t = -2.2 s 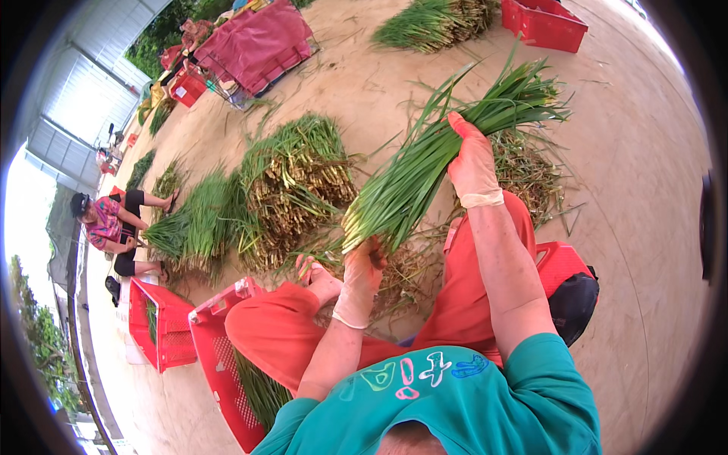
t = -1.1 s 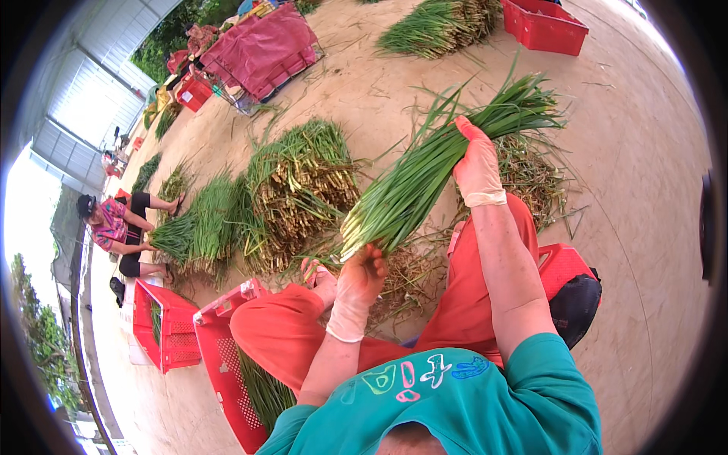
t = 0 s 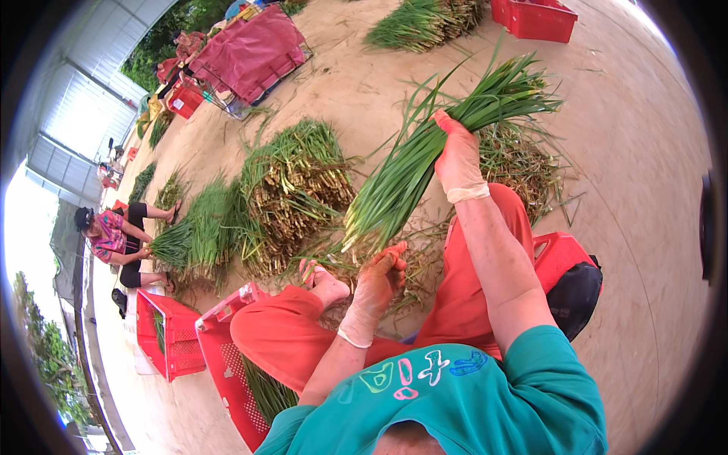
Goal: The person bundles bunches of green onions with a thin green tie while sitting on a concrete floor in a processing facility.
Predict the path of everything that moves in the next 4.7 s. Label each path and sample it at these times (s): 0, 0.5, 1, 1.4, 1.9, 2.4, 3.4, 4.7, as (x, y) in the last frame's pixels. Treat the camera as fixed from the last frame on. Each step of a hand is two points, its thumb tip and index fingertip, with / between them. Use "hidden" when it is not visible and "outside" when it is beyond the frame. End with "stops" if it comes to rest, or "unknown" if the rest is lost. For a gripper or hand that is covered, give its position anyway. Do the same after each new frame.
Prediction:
bunch of green onions: (432, 148) (426, 130) (295, 175) (279, 252) (294, 251) (344, 233) (351, 231) (347, 224)
left hand: (391, 252)/(399, 254) (370, 251)/(341, 220) (348, 227)/(315, 201) (279, 246)/(286, 230) (290, 243)/(295, 241) (351, 238)/(360, 232) (380, 274)/(376, 266) (383, 257)/(384, 245)
right hand: (436, 112)/(445, 109) (407, 123)/(415, 115) (269, 212)/(282, 183) (238, 289)/(211, 250) (377, 313)/(359, 300) (385, 289)/(377, 278) (388, 280)/(381, 269) (399, 287)/(382, 268)

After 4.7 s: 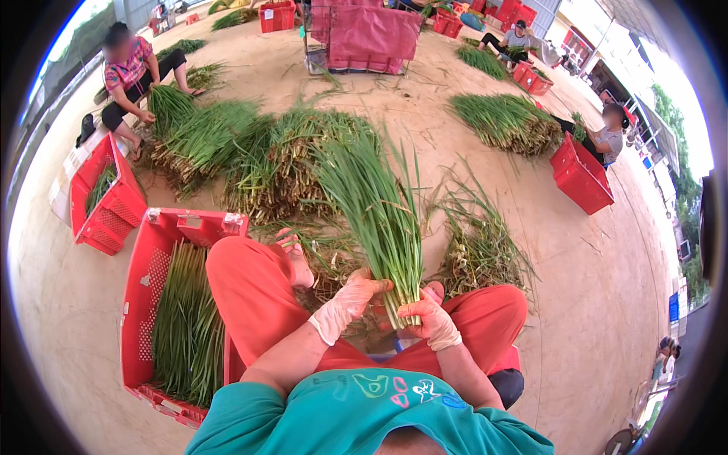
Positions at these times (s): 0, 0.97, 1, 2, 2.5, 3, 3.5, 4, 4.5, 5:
bunch of green onions: (384, 233) (385, 254) (388, 255) (392, 260) (415, 243) (411, 239) (404, 243) (407, 241) (405, 253) (392, 248)
left hand: (394, 278)/(397, 269) (307, 205)/(310, 206) (297, 202)/(301, 200) (224, 181)/(228, 181) (332, 259)/(329, 253) (398, 256)/(396, 255) (370, 259)/(367, 263) (405, 285)/(406, 288) (392, 289)/(380, 284) (385, 278)/(378, 279)
right hand: (399, 309)/(388, 286) (406, 323)/(398, 303) (406, 323)/(399, 303) (418, 320)/(408, 306) (431, 300)/(423, 284) (415, 303)/(414, 285) (415, 302)/(408, 283) (410, 308)/(409, 288) (407, 310)/(402, 293) (400, 308)/(397, 290)

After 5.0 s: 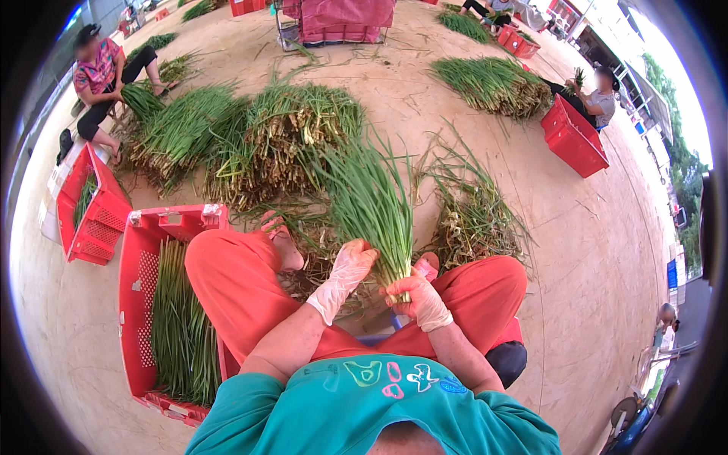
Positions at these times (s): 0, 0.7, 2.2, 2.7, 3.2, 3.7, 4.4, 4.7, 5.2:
bunch of green onions: (379, 222) (386, 219) (373, 231) (380, 231) (378, 227) (374, 224) (367, 221) (363, 228) (366, 213)
left hand: (374, 254)/(368, 255) (379, 258)/(375, 256) (389, 277)/(390, 281) (385, 277)/(385, 278) (378, 260)/(374, 254) (364, 248)/(361, 245) (375, 250)/(369, 248) (324, 221)/(323, 223) (378, 247)/(373, 244)

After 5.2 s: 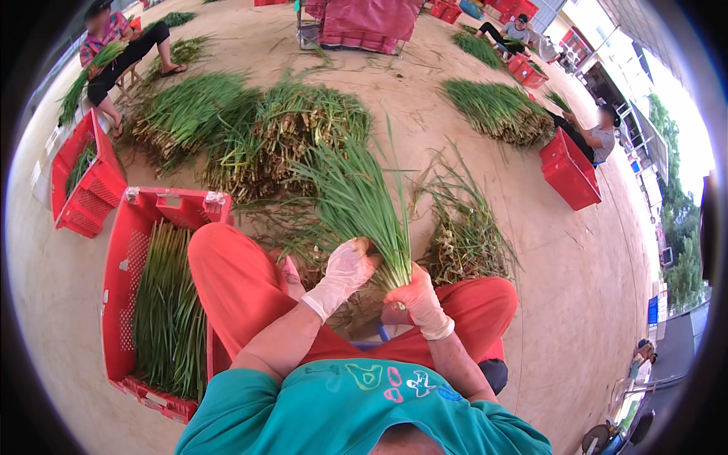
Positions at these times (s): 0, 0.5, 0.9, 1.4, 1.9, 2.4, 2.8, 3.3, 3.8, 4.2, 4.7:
bunch of green onions: (371, 222) (375, 224) (382, 219) (365, 213) (373, 222) (408, 230) (399, 245) (417, 193) (376, 204) (371, 212) (361, 212)
left hand: (378, 256)/(373, 253) (309, 221)/(308, 219) (356, 244)/(351, 245) (363, 238)/(357, 236) (337, 230)/(333, 234) (271, 187)/(273, 193) (334, 200)/(329, 204) (383, 215)/(378, 210) (377, 221)/(372, 222) (316, 206)/(312, 206) (383, 253)/(381, 264)
right hand: (387, 297)/(389, 275) (408, 289)/(409, 267) (407, 286)/(410, 266) (407, 289)/(405, 267) (424, 287)/(419, 264) (480, 293)/(472, 271) (472, 299)/(464, 279) (458, 255)/(456, 236) (405, 265)/(405, 247) (404, 271)/(404, 253) (385, 276)/(386, 258)

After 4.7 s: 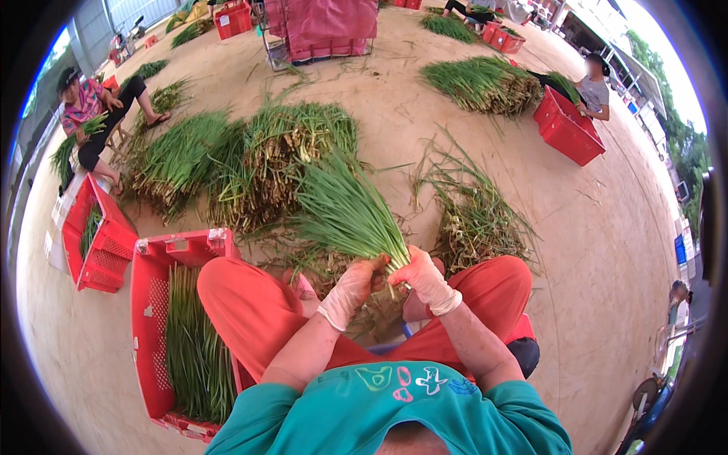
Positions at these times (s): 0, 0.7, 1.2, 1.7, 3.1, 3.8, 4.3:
bunch of green onions: (355, 218) (368, 234) (366, 228) (372, 219) (378, 221) (366, 220) (357, 219)
left hand: (385, 254)/(386, 265) (363, 264)/(355, 271) (341, 243)/(337, 242) (379, 255)/(378, 243) (361, 249)/(357, 241) (336, 226)/(339, 229) (373, 241)/(374, 234)
right hand: (390, 276)/(389, 258) (393, 290)/(385, 270) (394, 289)/(388, 268) (398, 284)/(394, 263) (412, 282)/(410, 262) stops

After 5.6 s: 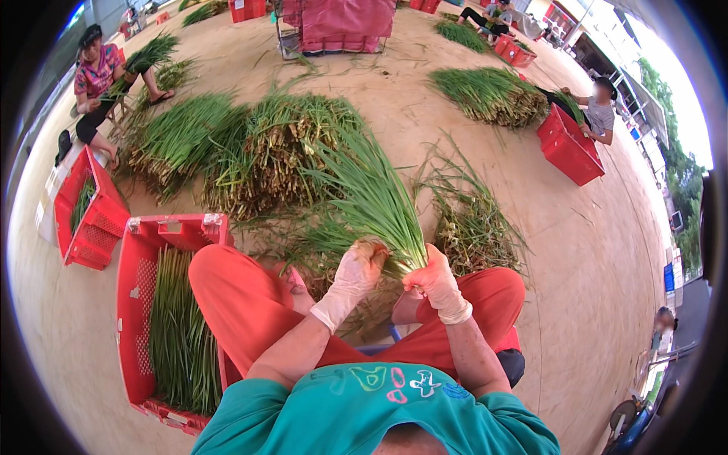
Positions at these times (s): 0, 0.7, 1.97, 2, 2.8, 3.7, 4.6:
bunch of green onions: (379, 214) (364, 221) (368, 227) (370, 227) (403, 205) (365, 223) (373, 230)
left hand: (381, 253)/(380, 245) (375, 256)/(376, 256) (314, 231)/(311, 234) (314, 230)/(311, 232) (366, 263)/(364, 262) (387, 267)/(393, 254) (327, 225)/(327, 220)
right hand: (406, 279)/(408, 257) (397, 292)/(398, 270) (406, 286)/(408, 265) (407, 285)/(409, 265) (429, 269)/(429, 242) (394, 291)/(387, 275) (400, 287)/(403, 277)

